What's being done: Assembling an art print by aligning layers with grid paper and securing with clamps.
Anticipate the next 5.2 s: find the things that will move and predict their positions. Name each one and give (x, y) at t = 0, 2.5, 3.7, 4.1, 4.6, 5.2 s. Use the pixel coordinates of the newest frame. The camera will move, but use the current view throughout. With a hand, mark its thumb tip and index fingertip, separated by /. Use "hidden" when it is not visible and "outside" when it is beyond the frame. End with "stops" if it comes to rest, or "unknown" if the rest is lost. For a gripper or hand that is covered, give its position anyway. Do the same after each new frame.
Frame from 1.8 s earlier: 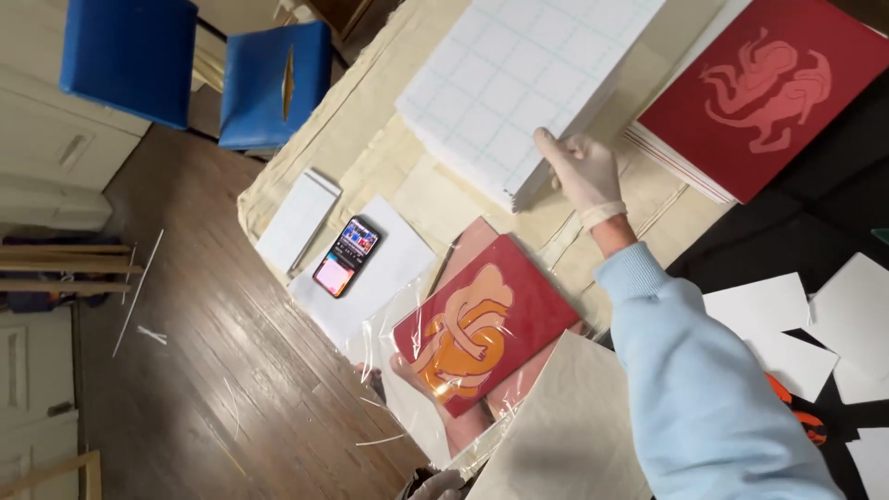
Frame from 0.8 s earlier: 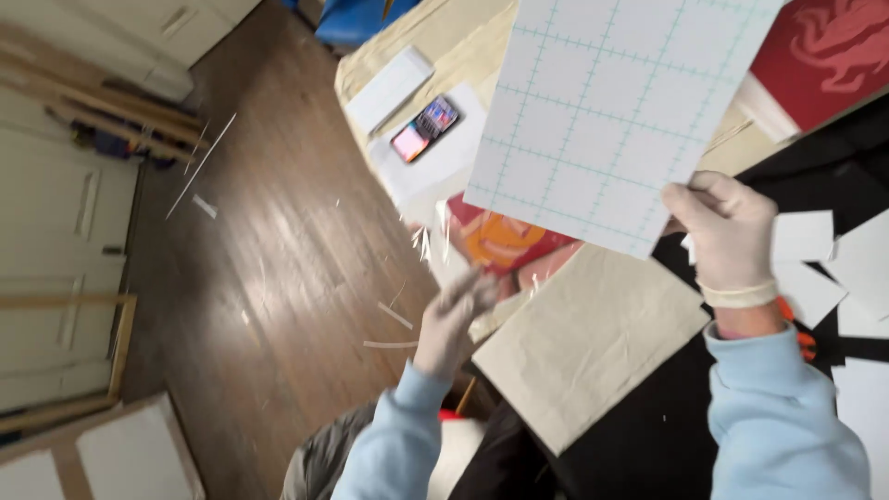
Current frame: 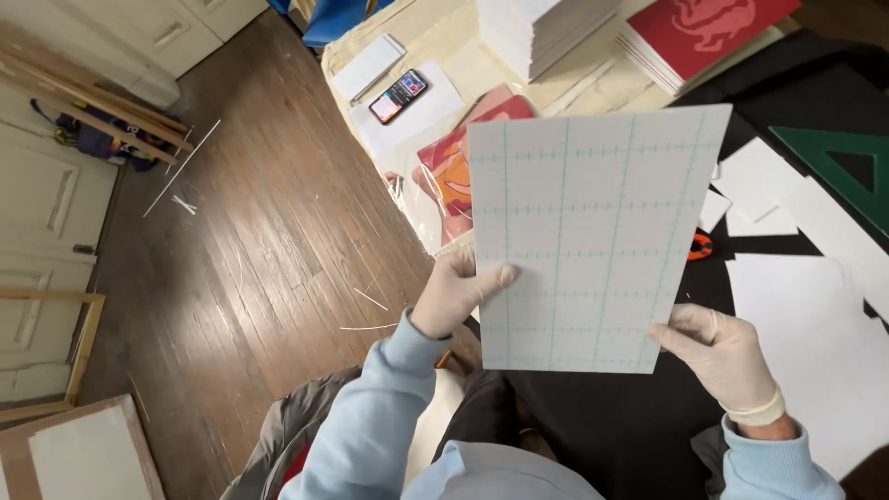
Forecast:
white board with green grid backing: (586, 243) (569, 466) (604, 392) (599, 390) (583, 395) (579, 397)
folded cream paper: (568, 251) (568, 251) (568, 251) (536, 258) (529, 296) (529, 296)
left hand: (509, 270)/(514, 252) (492, 389)/(508, 391) (489, 341)/(511, 336) (487, 275)/(504, 282) (520, 399)/(552, 391) (521, 406)/(555, 395)
right hand: (657, 328)/(650, 316) outside/(717, 479) (536, 441)/(552, 431) stops

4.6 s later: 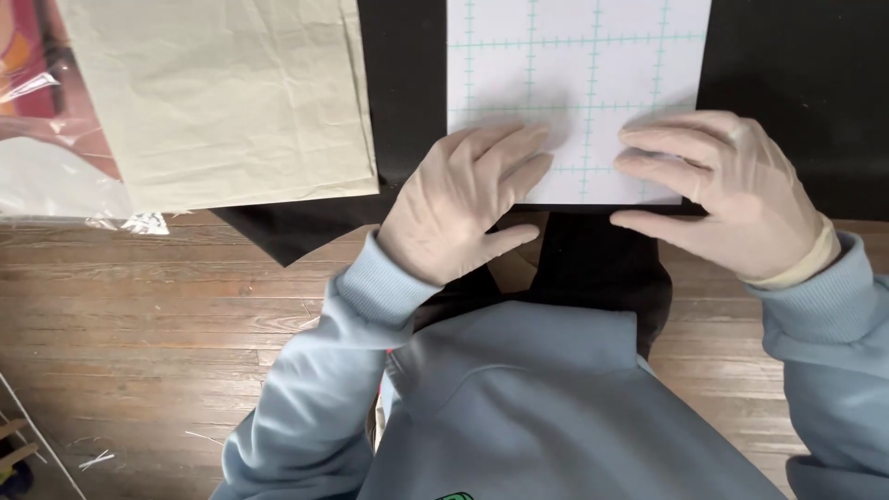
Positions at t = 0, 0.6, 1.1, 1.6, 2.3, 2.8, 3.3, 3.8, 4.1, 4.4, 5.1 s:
left hand: (532, 227)/(538, 146) (548, 230)/(551, 144) (545, 228)/(554, 143) (541, 230)/(555, 144) (533, 243)/(553, 137) (525, 234)/(547, 149) (526, 229)/(535, 151) (518, 194)/(522, 158) (522, 177)/(523, 158) (530, 180)/(524, 159) (563, 282)/(571, 206)
right hand: (620, 221)/(624, 164) (632, 219)/(627, 168) (628, 221)/(631, 166) (634, 219)/(631, 169) (625, 199)/(634, 178) (634, 188)/(643, 173) (633, 176)/(644, 165) (633, 166)/(640, 161) (634, 163)/(643, 158) (637, 156)/(646, 153) (643, 165)/(651, 156)

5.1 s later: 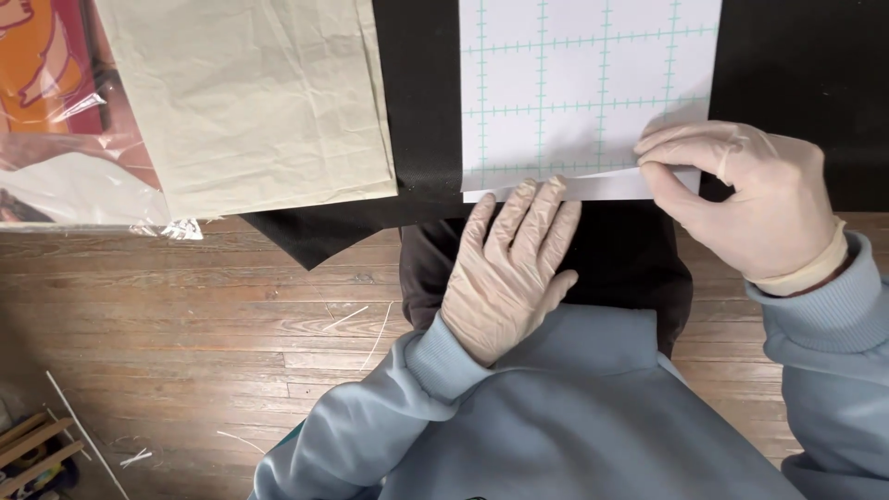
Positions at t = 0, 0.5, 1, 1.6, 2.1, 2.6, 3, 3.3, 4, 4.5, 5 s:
left hand: (570, 279)/(575, 203) (588, 263)/(580, 175) (587, 262)/(582, 170) (568, 241)/(575, 169) (569, 239)/(578, 171) (566, 239)/(575, 171) (564, 238)/(573, 171) (563, 239)/(570, 172) (549, 212)/(573, 170) (546, 204)/(567, 168) (546, 195)/(560, 169)
right hand: (645, 159)/(654, 150) (642, 163)/(655, 153) (607, 252)/(614, 198) (597, 237)/(600, 176) (593, 246)/(603, 172) (593, 246)/(603, 175) (597, 245)/(603, 177) (608, 239)/(607, 180) (624, 215)/(597, 180) (634, 208)/(609, 178) (648, 203)/(620, 174)

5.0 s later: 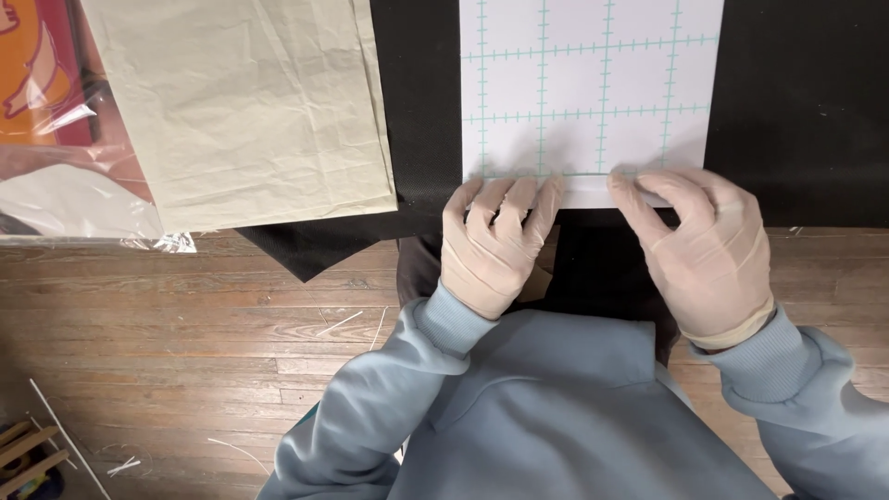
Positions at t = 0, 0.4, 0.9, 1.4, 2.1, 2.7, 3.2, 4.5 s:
left hand: (536, 198)/(550, 173) (526, 208)/(546, 171) (523, 192)/(549, 167) (524, 197)/(542, 174) (502, 189)/(515, 167) (507, 199)/(495, 149) (504, 201)/(487, 136) (507, 206)/(509, 149)
right hand: (638, 205)/(609, 177) (635, 212)/(602, 179) (630, 214)/(583, 183) (641, 203)/(623, 176) (646, 202)/(646, 183) (621, 223)/(589, 190) (556, 231)/(518, 191) (627, 242)/(598, 191)

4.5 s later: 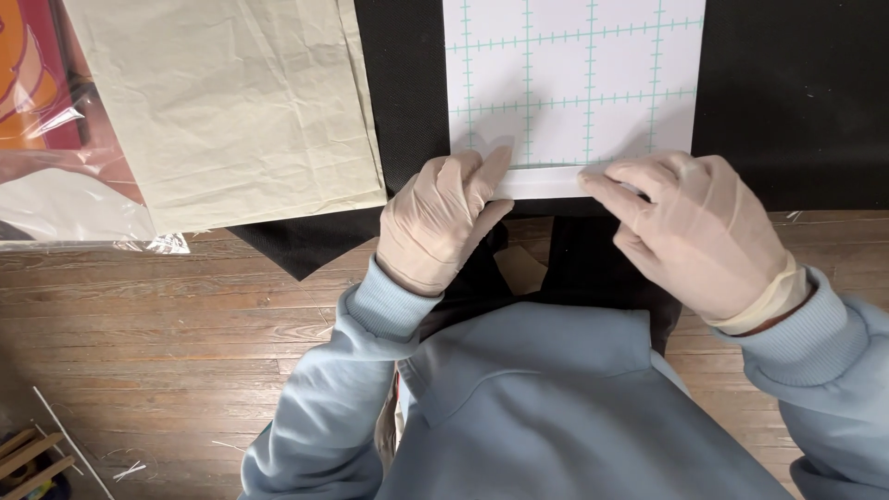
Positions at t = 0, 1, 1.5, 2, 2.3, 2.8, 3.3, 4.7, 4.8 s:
white board with green grid backing: (572, 72) (574, 74) (573, 67) (594, 2) (588, 6) outside (563, 60) (619, 40) (619, 40)
left hand: (502, 196)/(503, 137) (506, 203)/(499, 148) (498, 198)/(488, 137) outside outside (442, 21)/outside (549, 276)/(527, 229) outside outside
right hand: (623, 230)/(594, 179) (707, 205)/(690, 182) (722, 194)/(731, 183) (635, 259)/(619, 218) (623, 238)/(584, 191) outside outside outside outside

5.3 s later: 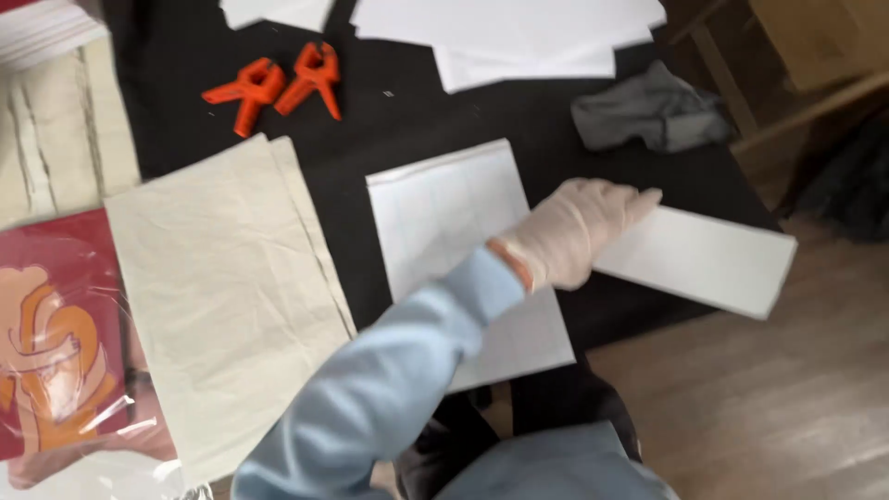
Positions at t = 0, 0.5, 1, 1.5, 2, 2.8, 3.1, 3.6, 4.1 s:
white board with green grid backing: (465, 250) (471, 292) (486, 299) (481, 290) (472, 293) (472, 300) (475, 304) (469, 299) (470, 294)
long white board strip: hidden (729, 398) (554, 406) (583, 342) (576, 335) (570, 322) stops
short white board strip: (690, 257) (665, 236) (665, 236) (665, 236) (665, 236) (665, 236) (665, 236) (665, 236) hidden
left hand: (587, 252)/(661, 191) (495, 437)/(495, 353) (477, 419)/(502, 374) (484, 430)/(458, 361) (457, 419)/(418, 362) (447, 419)/(419, 369) (447, 418)/(422, 371) (448, 417)/(417, 367) (394, 450)/(351, 413)

